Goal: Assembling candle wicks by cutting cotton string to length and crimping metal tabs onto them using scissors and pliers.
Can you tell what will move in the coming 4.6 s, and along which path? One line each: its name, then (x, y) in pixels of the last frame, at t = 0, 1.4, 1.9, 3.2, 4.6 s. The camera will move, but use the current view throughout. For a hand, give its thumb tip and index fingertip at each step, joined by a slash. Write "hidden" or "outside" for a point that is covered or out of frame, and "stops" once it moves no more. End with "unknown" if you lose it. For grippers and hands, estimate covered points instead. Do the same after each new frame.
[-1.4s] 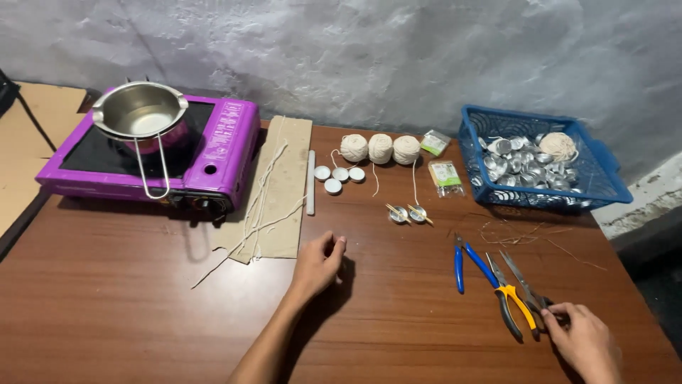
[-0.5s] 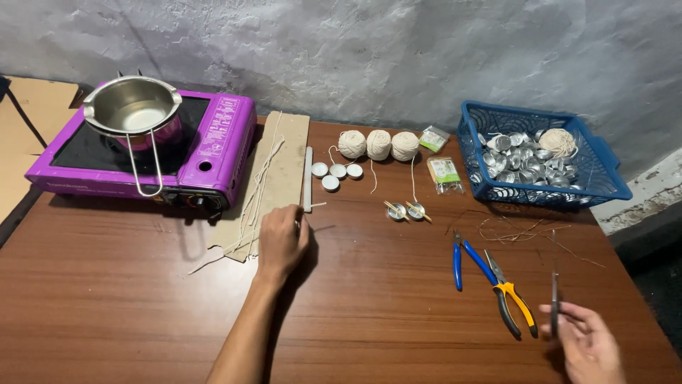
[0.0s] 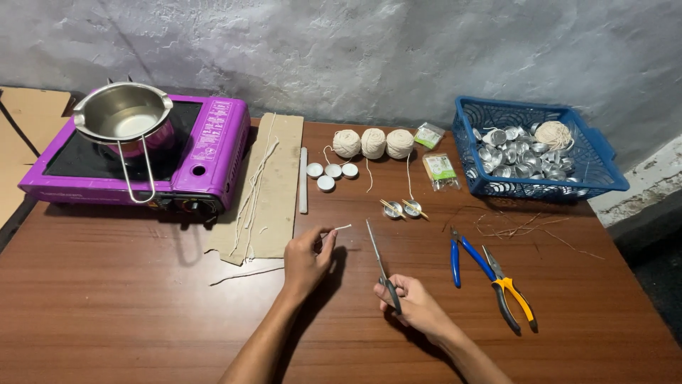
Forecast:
dark-handled scissors: (384, 274) (373, 275) (374, 275) (376, 274) (536, 285)
long waxed cotton string: (277, 269) (300, 271) (300, 271) (294, 270) (231, 255)
left hand: (335, 235)/(334, 234) (357, 251)/(356, 253) (357, 252)/(358, 251) (355, 252)/(356, 248) (304, 232)/(303, 214)
right hand: (376, 287)/(385, 298) (361, 288)/(386, 307) (362, 287)/(380, 307) (365, 286)/(379, 302) (540, 303)/(557, 301)

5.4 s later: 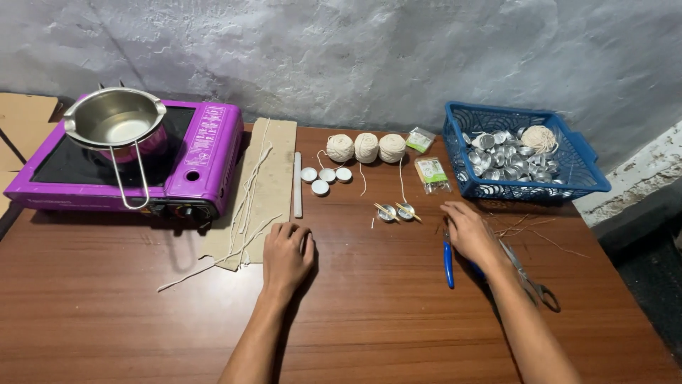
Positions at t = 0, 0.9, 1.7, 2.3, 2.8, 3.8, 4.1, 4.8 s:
pair of wooden toothpicks: hidden hidden hidden hidden hidden (442, 193) (445, 208) (378, 277)
left hand: (309, 238)/(308, 233) (310, 239)/(309, 236) (309, 239)/(308, 235) (309, 239)/(308, 234) (309, 239)/(309, 234) (309, 238)/(308, 233) (307, 238)/(307, 228) (360, 282)/(368, 273)
right hand: (452, 222)/(441, 210) (437, 211)/(436, 193) (440, 208)/(435, 195) (439, 209)/(436, 195) (437, 199)/(440, 196) (447, 201)/(452, 201) (452, 221)/(460, 221) (389, 286)/(403, 273)

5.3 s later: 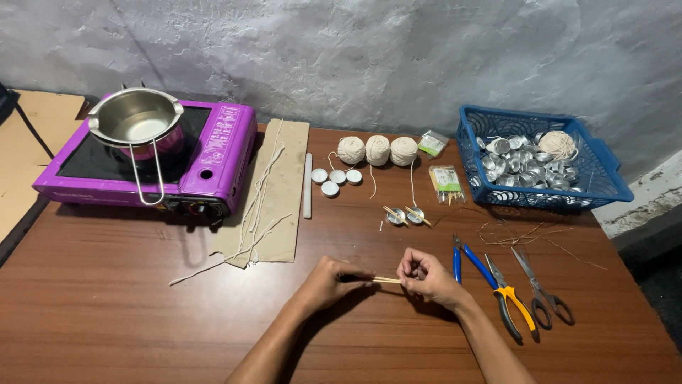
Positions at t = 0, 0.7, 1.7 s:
pair of wooden toothpicks: (387, 281) (383, 273) (368, 249)
left hand: (370, 285)/(376, 275) (368, 276)/(372, 268) (354, 254)/(356, 255)
right hand: (399, 287)/(410, 274) (395, 277)/(403, 265) (385, 246)/(380, 227)

